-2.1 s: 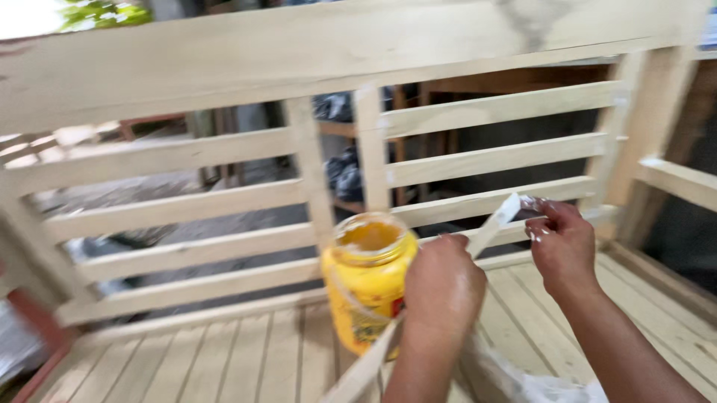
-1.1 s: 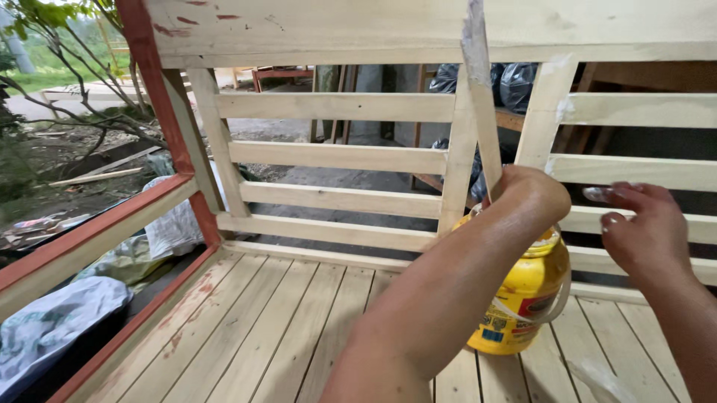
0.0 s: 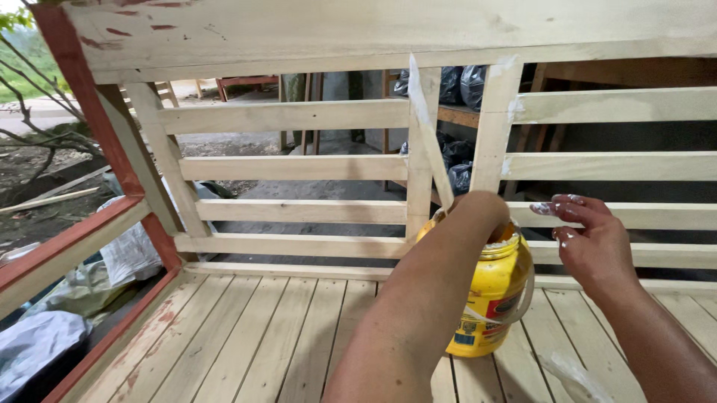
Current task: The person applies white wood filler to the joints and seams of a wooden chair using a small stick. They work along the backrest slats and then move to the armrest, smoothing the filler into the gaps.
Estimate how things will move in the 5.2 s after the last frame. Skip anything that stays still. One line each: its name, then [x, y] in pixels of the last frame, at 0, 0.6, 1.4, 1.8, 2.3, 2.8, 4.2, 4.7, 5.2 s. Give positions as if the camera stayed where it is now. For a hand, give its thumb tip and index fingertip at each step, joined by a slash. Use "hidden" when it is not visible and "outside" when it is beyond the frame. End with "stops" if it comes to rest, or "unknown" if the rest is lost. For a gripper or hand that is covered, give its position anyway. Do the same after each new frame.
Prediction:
flat wooden filler stick: [440, 181] [369, 122] [598, 315] outside outside outside outside outside outside
left hand: [485, 243]/[483, 240] [465, 157]/[465, 169] outside outside outside outside outside outside outside
right hand: [557, 235]/[546, 211] [571, 225]/[571, 205] outside outside outside outside outside outside outside

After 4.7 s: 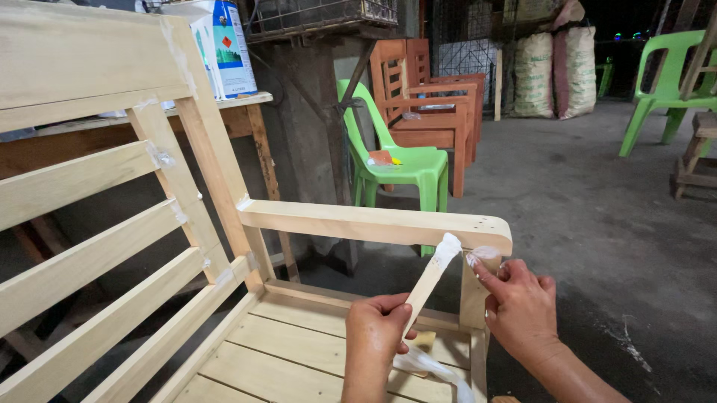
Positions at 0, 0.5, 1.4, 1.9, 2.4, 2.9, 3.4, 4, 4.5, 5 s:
flat wooden filler stick: [413, 305] [412, 300] [410, 301] [407, 298] [406, 299] [406, 297] [405, 297] stops
left hand: [409, 305]/[411, 297] [407, 300]/[409, 294] [406, 301]/[408, 293] [404, 298]/[407, 290] [401, 301]/[402, 291] [402, 298]/[403, 289] [400, 299]/[402, 290] [398, 299]/[399, 291] [400, 298]/[403, 289] [395, 299]/[396, 290]
right hand: [496, 300]/[474, 264] [496, 300]/[476, 262] [487, 299]/[472, 258] [491, 301]/[494, 255] [464, 298]/[473, 243] [462, 299]/[459, 254] [486, 305]/[485, 254] [503, 302]/[505, 255] [500, 310]/[504, 259] [476, 302]/[488, 254]

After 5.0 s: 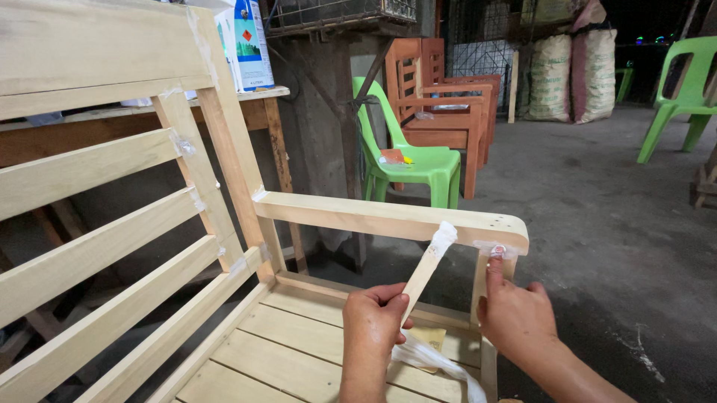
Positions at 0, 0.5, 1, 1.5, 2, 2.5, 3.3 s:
flat wooden filler stick: [410, 293] [410, 293] [410, 293] [414, 292] [396, 297] [405, 301] [408, 298]
left hand: [405, 295]/[406, 287] [405, 294]/[407, 287] [405, 295]/[405, 287] [409, 296]/[411, 287] [389, 298]/[393, 291] [398, 301]/[404, 295] [401, 300]/[407, 293]
right hand: [487, 302]/[500, 255] [474, 297]/[477, 248] [475, 303]/[485, 251] [498, 316]/[514, 259] [472, 309]/[475, 251] [450, 299]/[448, 252] [501, 330]/[492, 290]

